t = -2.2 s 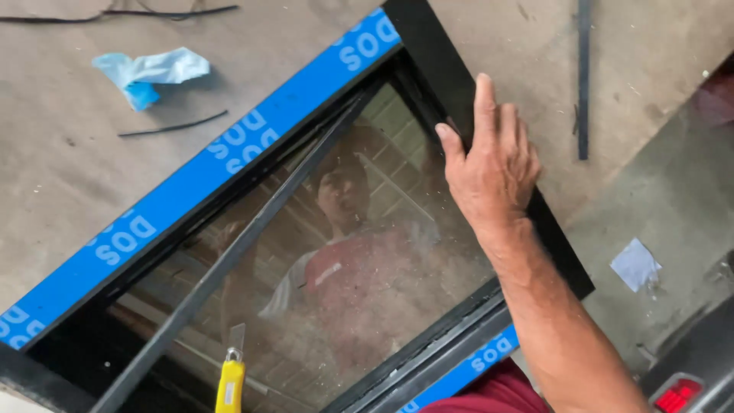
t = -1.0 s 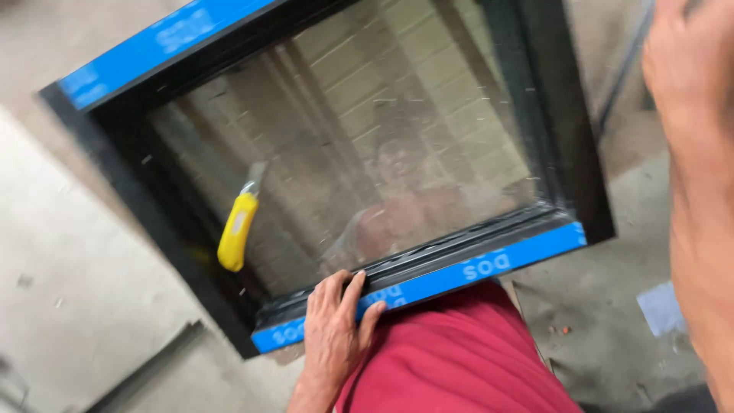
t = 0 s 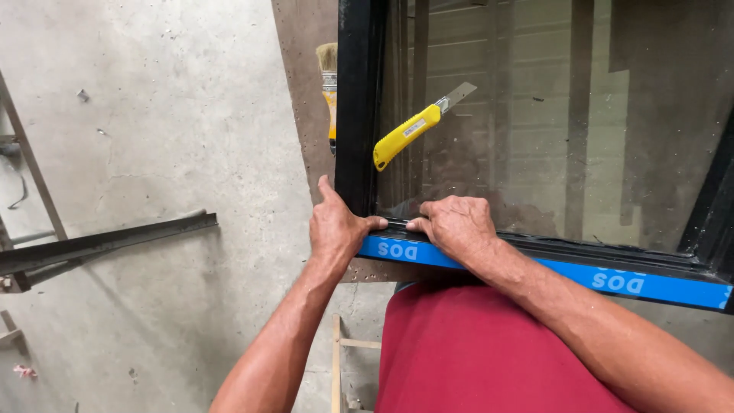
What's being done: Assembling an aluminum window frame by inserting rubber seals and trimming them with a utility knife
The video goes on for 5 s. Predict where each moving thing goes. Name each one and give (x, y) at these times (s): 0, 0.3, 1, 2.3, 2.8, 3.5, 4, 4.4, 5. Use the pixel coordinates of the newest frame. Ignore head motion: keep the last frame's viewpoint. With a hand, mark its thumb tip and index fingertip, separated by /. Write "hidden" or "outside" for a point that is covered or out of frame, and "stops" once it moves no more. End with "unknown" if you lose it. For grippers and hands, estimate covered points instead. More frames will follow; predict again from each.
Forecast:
left hand: (384, 222)/(325, 179) (383, 220)/(324, 181) (384, 219)/(323, 179) (387, 234)/(369, 143) (388, 227)/(411, 167) (390, 231)/(420, 170) (393, 227)/(422, 168) (395, 223)/(420, 170) (415, 223)/(403, 211)
right hand: (411, 223)/(430, 223) (413, 220)/(431, 224) (409, 223)/(427, 221) (403, 226)/(418, 216) (410, 219)/(424, 218) (423, 226)/(433, 213) (420, 226)/(435, 214) (420, 221)/(434, 212) (428, 225)/(435, 211)

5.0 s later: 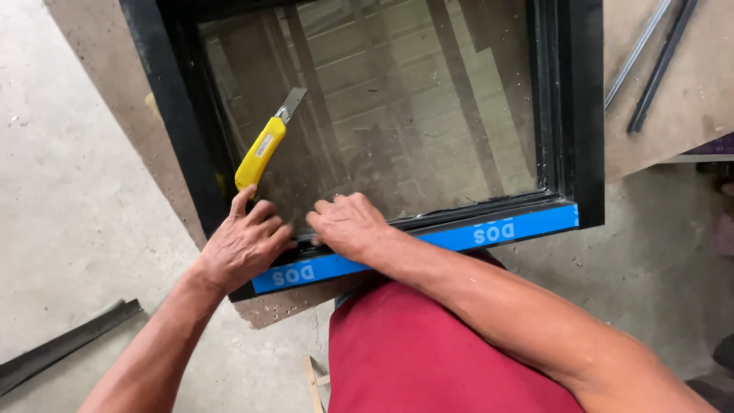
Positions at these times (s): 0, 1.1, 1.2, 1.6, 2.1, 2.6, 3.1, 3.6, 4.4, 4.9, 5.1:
black aluminum window frame with glass and blue tape: (373, 109) (373, 109) (373, 109) (373, 109) (373, 109) (351, 147) (403, 119) (395, 148) (414, 154) (467, 143) (467, 143)
long black glazing strip: (419, 223) (384, 187) (389, 183) (468, 307) (451, 112) outside (724, 17) outside (689, 11) stops
left hand: (298, 242)/(284, 234) (287, 191)/(267, 182) (290, 176)/(268, 170) (323, 322)/(318, 295) (407, 289)/(394, 233) (426, 283)/(396, 252) (537, 209)/(513, 205) (536, 168)/(522, 178) (534, 146)/(508, 172) (526, 145)/(503, 168) (531, 174)/(519, 192)
right hand: (318, 239)/(320, 223) (388, 202)/(400, 189) (400, 194)/(409, 182) (473, 287)/(464, 259) (524, 213)/(496, 209) outside outside outside (526, 114)/(522, 84) (525, 112)/(523, 87) (529, 139)/(519, 120)

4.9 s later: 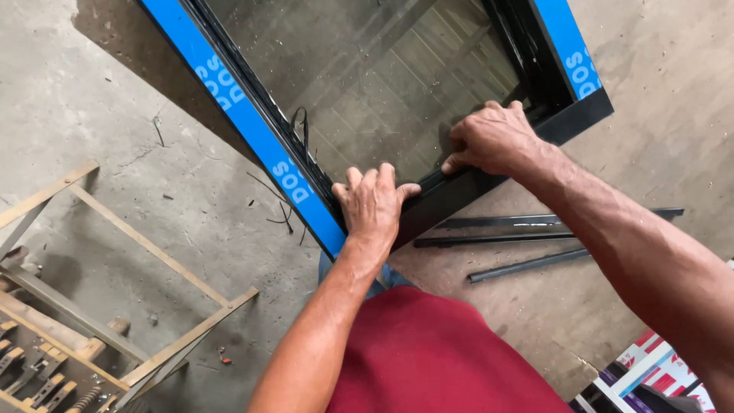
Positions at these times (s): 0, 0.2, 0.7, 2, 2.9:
left hand: (417, 189)/(389, 184) (393, 190)/(374, 194) (379, 232)/(334, 226) (370, 224)/(325, 234) (473, 164)/(456, 141)
right hand: (442, 169)/(461, 158) (423, 185)/(434, 171) (382, 210)/(396, 200) (388, 202)/(396, 196) (549, 139)/(573, 148)

